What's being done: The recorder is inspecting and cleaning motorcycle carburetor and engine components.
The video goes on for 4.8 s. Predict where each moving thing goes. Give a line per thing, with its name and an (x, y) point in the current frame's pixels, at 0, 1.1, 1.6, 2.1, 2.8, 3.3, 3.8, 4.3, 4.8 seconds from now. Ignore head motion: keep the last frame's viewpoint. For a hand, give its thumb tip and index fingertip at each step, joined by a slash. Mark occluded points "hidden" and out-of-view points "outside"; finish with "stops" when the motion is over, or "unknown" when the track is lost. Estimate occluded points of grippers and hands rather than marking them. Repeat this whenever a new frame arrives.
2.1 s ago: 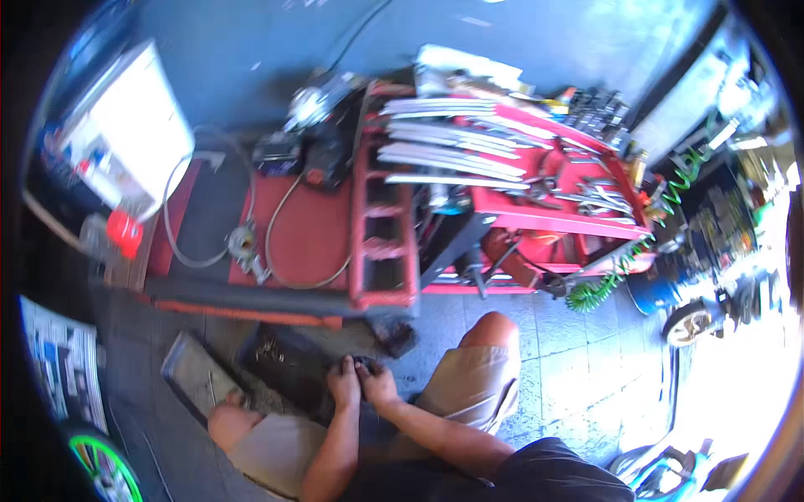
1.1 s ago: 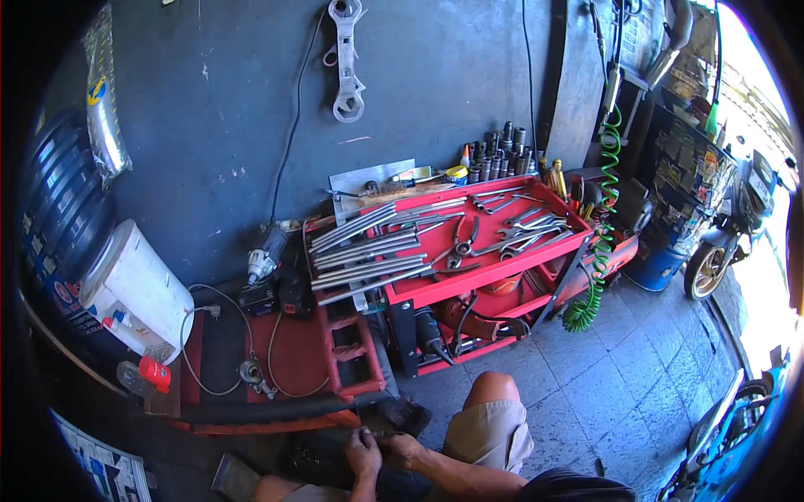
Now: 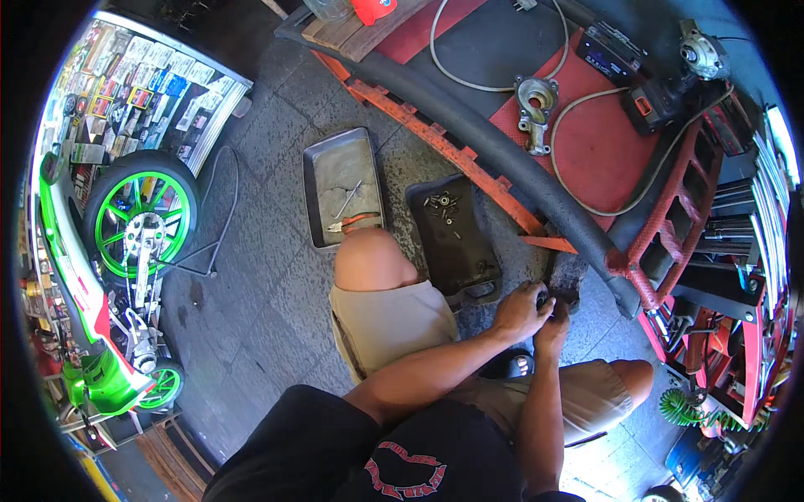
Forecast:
dark cloth rag: (544, 302) (507, 278) (533, 305) (605, 376) (271, 200) (346, 234) (337, 226) (327, 217) (317, 207)
red and black screwdriver: hidden hidden hidden (650, 372) (229, 172) (329, 213) (326, 195) (324, 178) (324, 178)
bunch of T-handle socket wrenches: hidden hidden hidden hidden (753, 226) (785, 263) hidden (590, 74) (314, 178)
left hand: (552, 302)/(542, 291) (520, 280)/(514, 273) (548, 312)/(540, 301) (624, 390)/(632, 362) (252, 170)/(260, 170) (339, 222)/(335, 229) (331, 136)/(336, 136) (459, 168)/(440, 139) (330, 205)/(326, 207)

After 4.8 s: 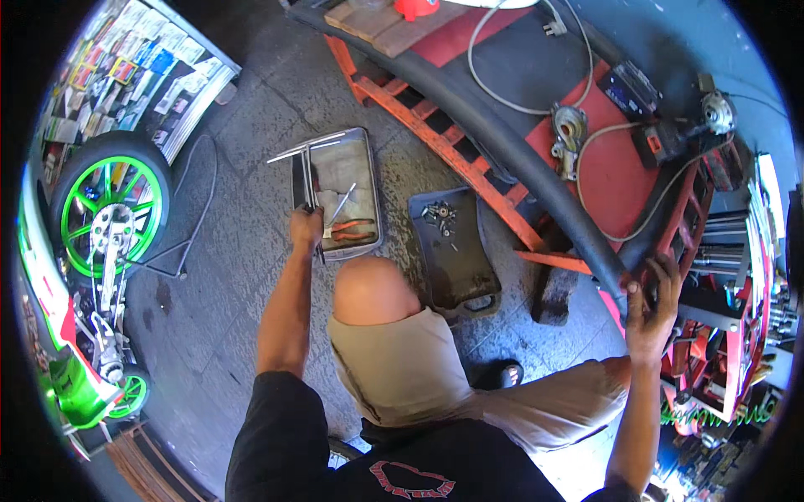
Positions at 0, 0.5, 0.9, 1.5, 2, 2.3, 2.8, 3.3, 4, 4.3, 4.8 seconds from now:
dark cloth rag: (305, 210) (305, 191) (306, 173) (307, 142) (461, 206) (614, 291) (653, 297) (653, 299) (681, 305) (652, 251) (522, 159)
bunch of T-handle socket wrenches: (308, 178) (321, 165) (323, 166) (337, 173) stops
left hand: (320, 208)/(314, 209) (329, 195)/(318, 197) (331, 193)/(318, 193) (327, 137)/(326, 145) (505, 271)/(523, 278) (631, 289)/(623, 281) (663, 293)/(661, 288) (662, 294)/(661, 286) (689, 306)/(683, 293) (676, 252)/(665, 243) (557, 147)/(534, 139)
right hand: (636, 280)/(653, 260) (644, 278)/(657, 260) (643, 278)/(658, 258) (651, 282)/(664, 260) (589, 329)/(570, 296) (623, 348)/(616, 341) (720, 422)/(720, 414) (754, 341)/(752, 339) (771, 360)/(779, 342) (553, 351)/(550, 335) (404, 269)/(413, 250)

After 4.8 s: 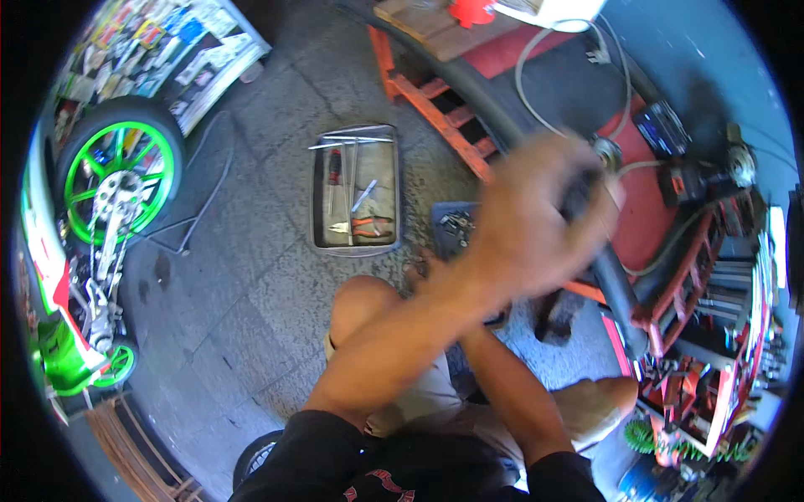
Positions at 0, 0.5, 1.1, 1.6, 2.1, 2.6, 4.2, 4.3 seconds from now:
dark cloth rag: (578, 195) (360, 94) (392, 100) (630, 293) (666, 331) (665, 328) hidden hidden
dark-handled long-nose pliers: (733, 360) (733, 360) (733, 360) (733, 360) (733, 360) (733, 360) (661, 365) (653, 357)
left hand: (612, 189)/(591, 177) (328, 47)/(344, 57) (376, 50)/(388, 67) (647, 296)/(643, 288) (676, 327)/(677, 319) (674, 324)/(675, 318) (673, 343)/(668, 340) (677, 335)/(671, 332)
right hand: (419, 275)/(429, 256) (705, 319)/(703, 308) (672, 314)/(666, 314) (684, 349)/(684, 342) (745, 360)/(746, 345) (744, 362)/(745, 347) (659, 401)/(668, 376) (694, 396)/(695, 381)

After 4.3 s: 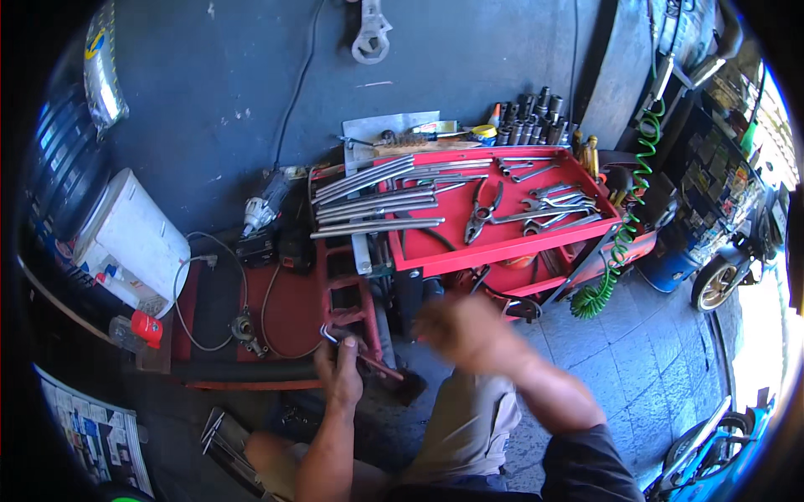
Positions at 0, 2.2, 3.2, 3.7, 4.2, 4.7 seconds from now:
dark cloth rag: hidden (240, 392) (225, 472) (223, 457) stops
L-shaped metal socket wrench: (333, 336) hidden (243, 466) stops
left hand: (354, 337)/(358, 337) (256, 397)/(247, 399) (228, 462)/(227, 470) (234, 458)/(217, 453) (277, 419)/(267, 412) (267, 427)/(262, 424)
right hand: (430, 324)/(424, 314) (435, 365)/(432, 333) (331, 440)/(326, 436) (342, 444)/(338, 439) (361, 468)/(367, 460) (380, 448)/(382, 451)

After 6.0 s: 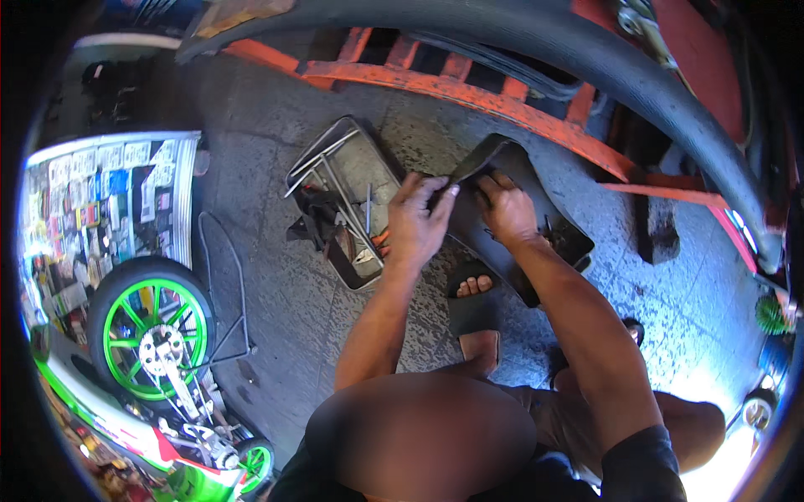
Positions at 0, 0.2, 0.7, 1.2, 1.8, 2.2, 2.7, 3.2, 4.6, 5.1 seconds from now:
orange-handled pliers: (377, 245) (377, 245) (377, 245) (386, 246) (395, 248) (427, 224) (447, 253) (457, 266) (483, 270) (506, 215)
black plastic parts tray: (518, 216) (504, 216) (474, 221) stops
tiny metal clip: hidden hidden (429, 234) (387, 229) (311, 220) (303, 219) (328, 220) (378, 212) (395, 214) (386, 212)
left hand: (454, 190)/(444, 181) (454, 181)/(443, 172) (420, 228)/(431, 231) (294, 244)/(301, 241) (303, 229)/(301, 223) (300, 229)/(292, 223) (318, 227)/(314, 225) (336, 237)/(325, 228) (344, 229)/(374, 219) (364, 221)/(387, 216)
right hand: (480, 198)/(479, 184) (482, 195)/(483, 183) (433, 235)/(435, 233) (394, 248)/(395, 239) (395, 246)/(401, 238) (437, 256)/(445, 244) (451, 308)/(445, 256) (458, 312)/(456, 277) (489, 305)/(488, 278) (489, 284)/(488, 254)

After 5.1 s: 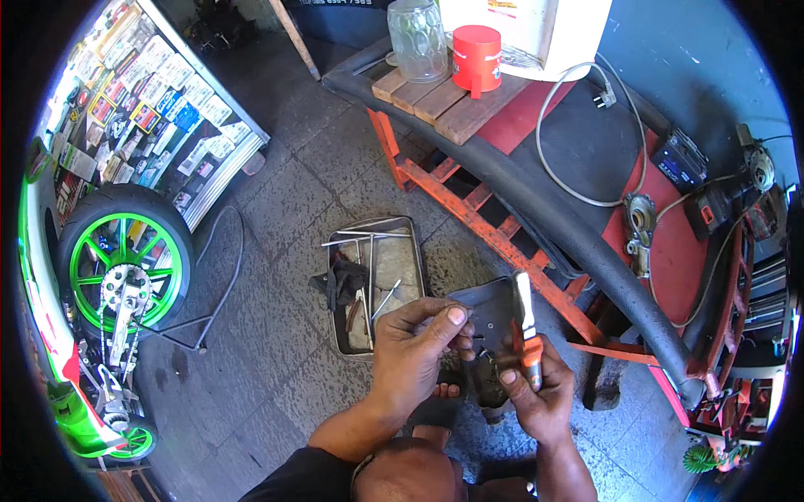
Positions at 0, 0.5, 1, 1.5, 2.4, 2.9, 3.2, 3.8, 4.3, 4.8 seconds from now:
orange-handled pliers: (528, 336) (543, 291) (536, 347) (539, 364) (538, 367) (531, 372) (538, 363) (544, 308) (525, 293) (512, 341)
tiny metal clip: (469, 311) (492, 330) (471, 311) (489, 326) (490, 326) (492, 327) (493, 320) (503, 328) (505, 340) (467, 296)
left hand: (457, 311)/(464, 313) (482, 332)/(485, 328) (460, 315)/(463, 311) (473, 327)/(472, 329) (480, 327)/(468, 338) (483, 325)/(470, 344) (481, 319)/(478, 326) (494, 324)/(494, 327) (500, 336)/(499, 330) (462, 302)/(459, 296)
right hand: (500, 374)/(503, 357) (500, 337)/(499, 327) (527, 387)/(527, 360) (538, 399)/(537, 369) (532, 400)/(536, 371) (527, 393)/(531, 360) (534, 395)/(537, 367) (509, 357)/(514, 341) (514, 341)/(515, 338) (501, 406)/(497, 367)

